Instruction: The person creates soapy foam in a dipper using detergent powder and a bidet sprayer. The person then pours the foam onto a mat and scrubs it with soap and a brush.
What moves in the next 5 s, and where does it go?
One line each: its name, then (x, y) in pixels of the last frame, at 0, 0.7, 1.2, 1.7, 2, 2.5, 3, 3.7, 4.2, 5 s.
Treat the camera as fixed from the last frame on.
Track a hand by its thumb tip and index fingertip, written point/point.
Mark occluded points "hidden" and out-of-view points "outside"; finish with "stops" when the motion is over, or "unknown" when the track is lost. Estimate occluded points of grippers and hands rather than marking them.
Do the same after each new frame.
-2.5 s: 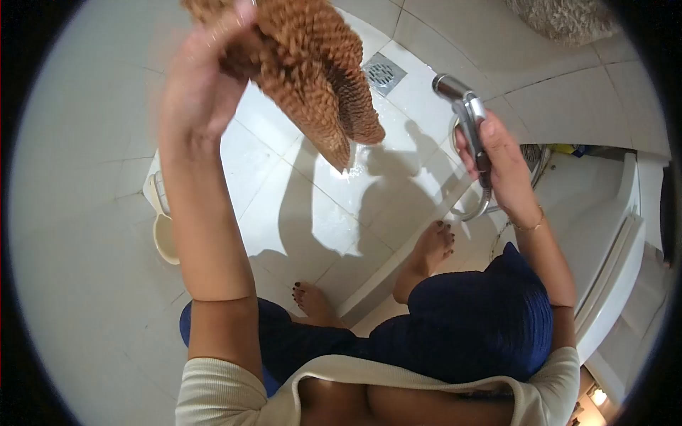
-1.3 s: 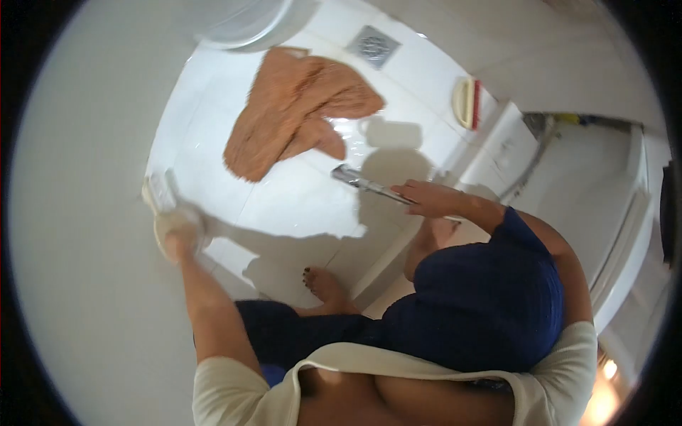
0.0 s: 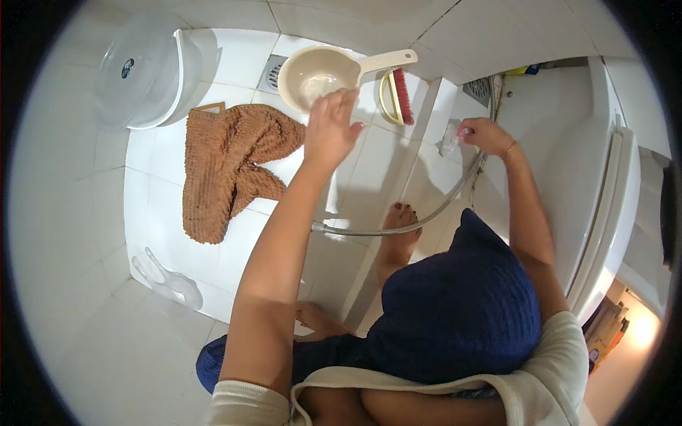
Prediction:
plastic bag of detergent powder: (451, 140) (323, 143) (303, 170) (322, 161) (326, 147) (288, 113) (262, 129) (248, 149) (270, 166) (282, 159)
left hand: (357, 119)/(354, 97) (326, 146)/(322, 144) (312, 188)/(319, 183) (305, 140)/(340, 142) (334, 144)/(341, 141) (292, 133)/(290, 120) (185, 116)/(189, 115) (205, 162)/(203, 142) (236, 186)/(244, 173) (260, 143)/(288, 120)
right hand: (461, 138)/(461, 136) (358, 117)/(350, 116) (353, 36)/(344, 16) (345, 53)/(345, 41) (327, 52)/(329, 57) (286, 101)/(287, 105) (286, 109)/(292, 92) (321, 107)/(305, 83) (312, 138)/(297, 120) (240, 167)/(232, 164)

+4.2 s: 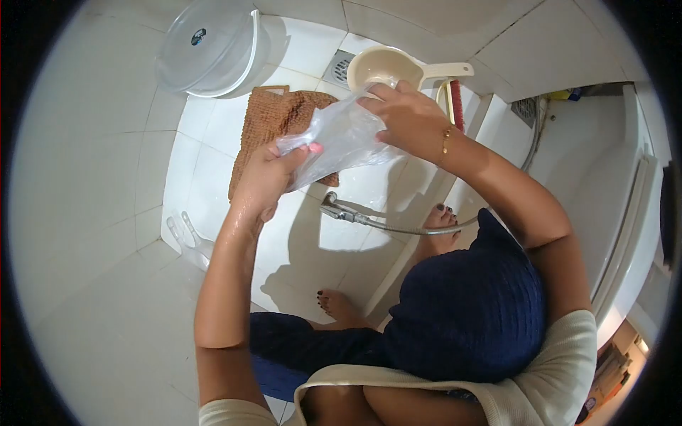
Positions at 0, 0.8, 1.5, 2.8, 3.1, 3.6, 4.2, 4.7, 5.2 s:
plastic bag of detergent powder: (341, 138) (356, 131) (324, 109) (334, 116) (335, 120) (334, 121) (316, 121) (299, 120) (277, 82)
left hand: (309, 148)/(316, 141) (352, 104)/(373, 95) (280, 98)/(296, 85) (298, 86)/(317, 73) (303, 92)/(317, 80) (294, 120)/(305, 105) (254, 118)/(270, 113) (236, 102)/(246, 88) (297, 90)/(269, 70)
right hand: (381, 122)/(370, 104) (311, 137)/(302, 134) (327, 85)/(330, 100) (330, 120)/(329, 113) (356, 137)/(359, 130) (345, 70)/(342, 82) (388, 72)/(382, 68) (335, 141)/(326, 107) (277, 73)/(271, 59)

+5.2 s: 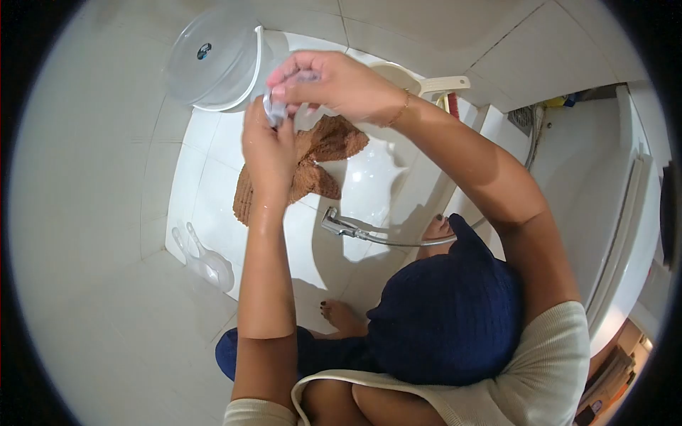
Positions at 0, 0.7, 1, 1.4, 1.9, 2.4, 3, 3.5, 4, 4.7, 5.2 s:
plastic bag of detergent powder: (282, 101) (290, 72) (286, 123) (349, 124) (337, 148) (343, 179) (338, 151) (388, 167) (548, 121) hidden hidden
left hand: (301, 109)/(274, 89) (246, 52)/(237, 44) (239, 105)/(240, 92) (352, 151)/(351, 144) (322, 135)/(333, 110) (342, 193)/(345, 170) (354, 155)/(327, 133) (369, 177)/(354, 136) (329, 168)/(335, 158) (363, 139)/(364, 135) (330, 192)/(325, 197)
right hand: (283, 95)/(277, 80) (324, 110)/(318, 104) (323, 153)/(317, 142) (341, 109)/(347, 110) (351, 184)/(336, 175) (353, 186)/(347, 191) (353, 175)/(334, 159) (397, 169)/(374, 161) (555, 114)/(550, 115) (566, 81)/(562, 76) (532, 137)/(533, 134)

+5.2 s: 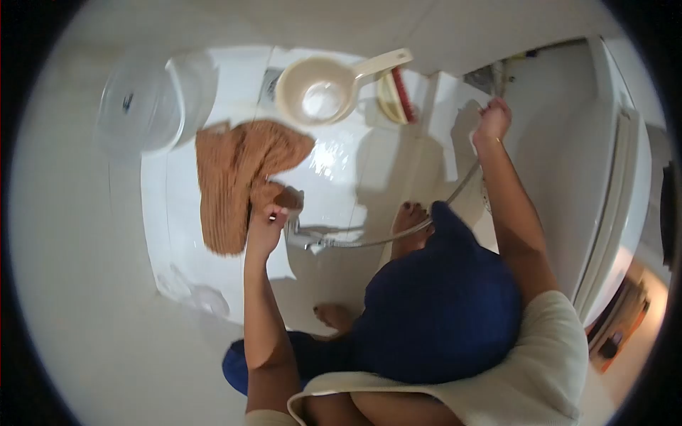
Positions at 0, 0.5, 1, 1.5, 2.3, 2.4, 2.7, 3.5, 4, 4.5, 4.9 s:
chrome bidet sprayer: (306, 239) (305, 235) (285, 151) (300, 131) (291, 138) (290, 139) (290, 134) (298, 135) (297, 132) (317, 121) (330, 105)
beige plastic dipper: (317, 92) (317, 92) (317, 92) (317, 92) (317, 92) (317, 92) (317, 92) (317, 92) (317, 92) (317, 92) (304, 98)
left hand: (285, 211)/(283, 215) (297, 236)/(311, 228) (275, 164)/(302, 150) (296, 145)/(319, 138) (287, 149)/(310, 143) (287, 149)/(308, 145) (286, 144)/(305, 143) (296, 146)/(313, 147) (297, 143)/(315, 139) (323, 150)/(328, 148) (307, 128)/(305, 123)
right hand: (493, 99)/(493, 95) (343, 129)/(338, 127) (297, 88)/(301, 94) (298, 89)/(303, 96) (311, 119)/(310, 98) (311, 115)/(305, 104) (302, 94)/(301, 95) (294, 85)/(288, 91) (307, 118)/(308, 128) (316, 115)/(314, 126) (331, 98)/(330, 113)

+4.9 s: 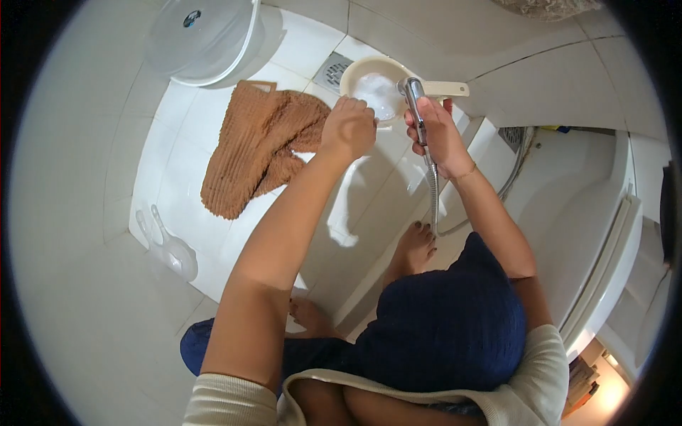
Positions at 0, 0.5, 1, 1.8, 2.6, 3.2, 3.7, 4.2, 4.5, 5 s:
brown shaggy mat: (258, 138) (258, 138) (258, 138) (258, 138) (258, 138) (258, 138) (258, 138) (257, 140) (261, 141) (277, 141)
chrome bidet sprayer: (415, 104) (425, 91) (421, 92) (420, 96) (420, 96) (423, 98) (435, 93) (429, 115) (432, 119) (441, 111)
left hand: (369, 118)/(366, 112) (383, 108)/(375, 101) (377, 123)/(375, 116) (359, 113)/(360, 105) (359, 108)/(359, 104) (364, 108)/(368, 105) (343, 97)/(339, 94) (288, 162)/(273, 152) (261, 141)/(250, 142) (242, 110)/(220, 99)
right hand: (419, 98)/(407, 112) (432, 87)/(417, 100) (429, 90)/(415, 102) (429, 93)/(415, 107) (429, 94)/(416, 109) (431, 96)/(420, 114) (440, 102)/(424, 108) (442, 116)/(423, 123) (446, 118)/(429, 132) (458, 112)/(429, 114)

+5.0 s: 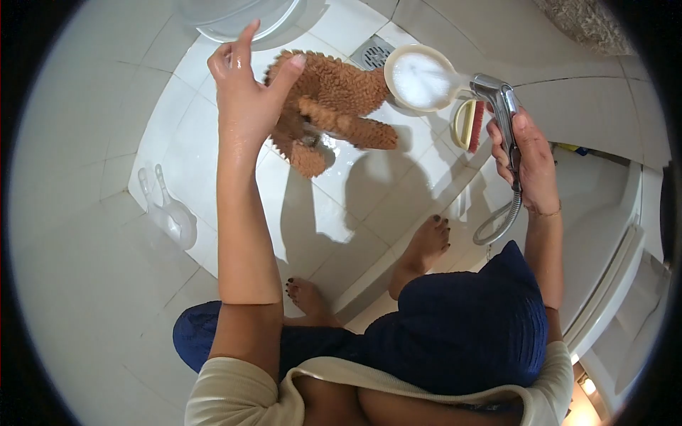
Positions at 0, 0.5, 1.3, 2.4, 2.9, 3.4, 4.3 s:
brown shaggy mat: (323, 104) (332, 110) (335, 107) (335, 107) (335, 107) (335, 107) (346, 87)
chrome bidet sprayer: (502, 106) (498, 109) (491, 105) (493, 105) (492, 106) (496, 100) (472, 128)
left hand: (297, 62)/(271, 47) (347, 132)/(347, 98) (342, 132)/(343, 96) unknown
right hand: (520, 111)/(488, 108) (510, 112)/(489, 121) (502, 109)/(478, 110) (504, 109)/(481, 112) (504, 110)/(481, 112) (512, 103)/(490, 113) (498, 129)/(462, 133)

